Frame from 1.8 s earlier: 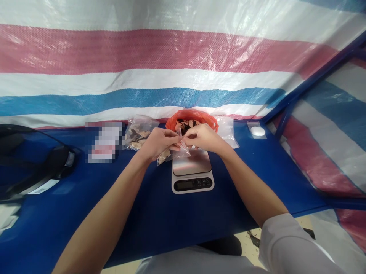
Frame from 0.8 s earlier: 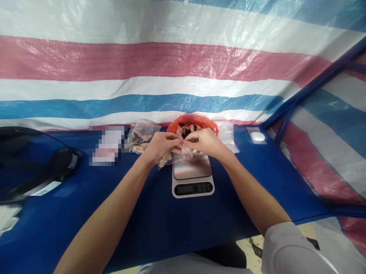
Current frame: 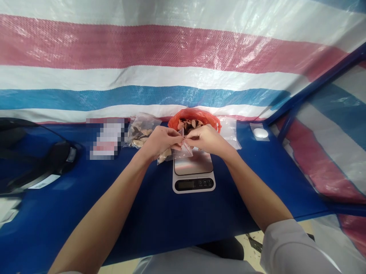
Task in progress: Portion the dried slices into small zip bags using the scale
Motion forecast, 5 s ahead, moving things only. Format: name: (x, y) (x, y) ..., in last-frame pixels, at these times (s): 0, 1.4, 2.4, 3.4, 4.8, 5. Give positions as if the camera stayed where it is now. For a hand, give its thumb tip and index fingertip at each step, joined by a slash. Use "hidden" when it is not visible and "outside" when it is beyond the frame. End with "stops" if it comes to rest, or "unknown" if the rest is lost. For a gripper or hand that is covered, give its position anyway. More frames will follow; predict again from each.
small clear zip bag: (175, 151) (176, 147) (182, 139) (173, 143) (191, 111) (193, 109)
left hand: (186, 141)/(184, 142) (182, 135)/(179, 141) (188, 149)/(186, 124) (187, 142)/(186, 126) (187, 116)/(181, 104) (190, 115)/(186, 105)
right hand: (189, 140)/(188, 148) (187, 136)/(186, 141) (191, 130)/(191, 134) (182, 134)/(183, 142) (210, 101)/(206, 103) (211, 102)/(208, 102)

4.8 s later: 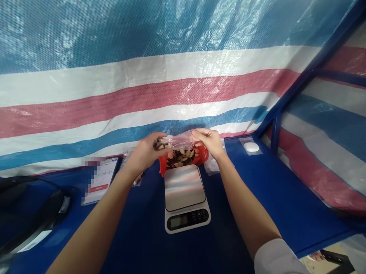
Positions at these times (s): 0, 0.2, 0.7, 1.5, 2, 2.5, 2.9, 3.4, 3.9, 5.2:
small clear zip bag: (177, 142) (179, 140) (177, 141) (181, 138) (182, 132) (183, 133) (178, 135) (180, 134) (177, 135) (175, 133)
left hand: (172, 149)/(167, 137) (175, 147)/(172, 137) (175, 140)/(169, 131) (178, 135)/(173, 132) (178, 126)/(176, 128) (176, 131)/(176, 132) (171, 126)/(171, 129) (173, 130)/(173, 132) (170, 125)/(168, 128) (169, 130)/(167, 135)
right hand: (192, 132)/(190, 131) (193, 131)/(193, 130) (192, 138)/(190, 139) (194, 142)/(191, 145) (195, 139)/(192, 139) (197, 139)/(194, 139) (192, 140)/(188, 141) (195, 135)/(192, 135) (190, 141)/(187, 142) (191, 141)/(189, 141)

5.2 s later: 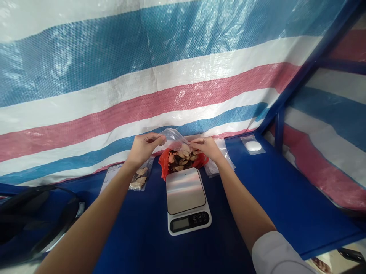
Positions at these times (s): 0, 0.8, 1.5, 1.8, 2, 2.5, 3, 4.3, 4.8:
small clear zip bag: (173, 139) (173, 142) (176, 143) (172, 142) (167, 146) (167, 167) (171, 180) (180, 185) (209, 174)
left hand: (166, 138)/(165, 142) (164, 136)/(165, 141) (168, 138)/(169, 143) (161, 136)/(162, 140) (153, 146)/(153, 146) (154, 170)/(157, 167) (163, 183)/(163, 175) (177, 177)/(179, 178) (205, 168)/(206, 169)
right hand: (190, 145)/(188, 145) (190, 146)/(190, 145) (192, 145)/(192, 144) (188, 145)/(188, 144) (187, 143)/(185, 142) (186, 160)/(188, 153) (186, 174)/(189, 168) (199, 172)/(200, 163) (218, 157)/(217, 153)

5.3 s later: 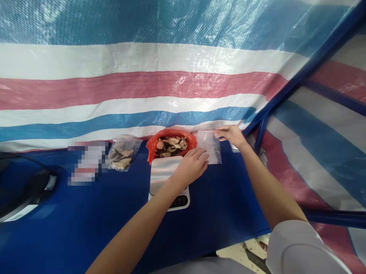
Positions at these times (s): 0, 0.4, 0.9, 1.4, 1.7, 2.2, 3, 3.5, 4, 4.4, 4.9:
left hand: (207, 160)/(209, 158) (210, 168)/(209, 164) (209, 168)/(208, 164) (210, 170)/(208, 161) (211, 169)/(208, 160) (208, 165)/(207, 159) (147, 173)/(149, 163) (149, 174)/(149, 163) (149, 174)/(150, 165) (132, 166)/(137, 157) (134, 162)/(136, 153)
right hand: (212, 132)/(214, 131) (208, 133)/(207, 132) (205, 144)/(200, 142) (199, 147)/(194, 144) (199, 146)/(193, 143) (205, 147)/(198, 142) (196, 174)/(192, 166) (195, 174)/(191, 166) (195, 174)/(191, 166) (195, 172)/(191, 165) (193, 171)/(188, 166)

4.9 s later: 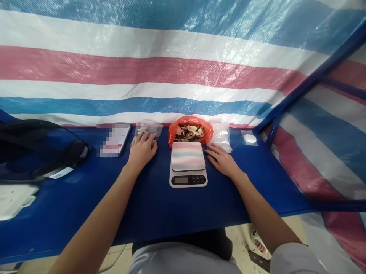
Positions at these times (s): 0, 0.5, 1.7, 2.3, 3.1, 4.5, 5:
small clear zip bag of dried slices: (148, 134) (150, 134) (180, 139) (179, 146) stops
left hand: (155, 142)/(156, 135) (156, 142)/(158, 137) (173, 142)/(172, 140) (167, 143)/(168, 144) (187, 134)/(184, 144) (186, 138)/(184, 142) (182, 137)/(179, 141)
right hand: (208, 156)/(203, 152) (209, 157)/(204, 152) (197, 139)/(192, 130) (193, 140)/(193, 138) (188, 141)/(187, 138) (187, 140)/(186, 144) (191, 134)/(191, 138)

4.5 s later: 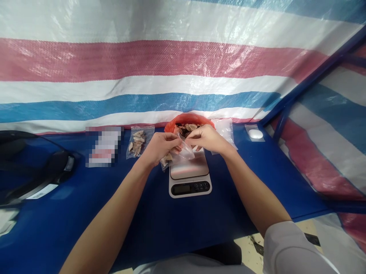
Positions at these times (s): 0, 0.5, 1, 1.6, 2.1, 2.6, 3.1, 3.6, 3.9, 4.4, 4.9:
small clear zip bag of dried slices: (176, 151) (178, 150) (178, 151) (178, 150) (178, 147) (172, 151) (173, 150) (175, 140) (175, 132) (175, 119) (169, 108)
left hand: (184, 141)/(183, 145) (181, 140)/(177, 144) (184, 139)/(182, 145) (171, 140)/(167, 141) (186, 153)/(183, 127) (182, 148)/(181, 128) (183, 150)/(182, 130) (176, 150)/(170, 144) (173, 141)/(167, 134) (172, 125)/(168, 121) (170, 110)/(164, 101)
right hand: (186, 143)/(186, 147) (190, 136)/(191, 140) (188, 140)/(186, 143) (191, 139)/(189, 140) (191, 133)/(191, 138) (173, 139)/(178, 144) (178, 138)/(179, 144) (185, 129)/(184, 129) (191, 122)/(190, 122) (191, 111)/(189, 113) (190, 115)/(186, 115)

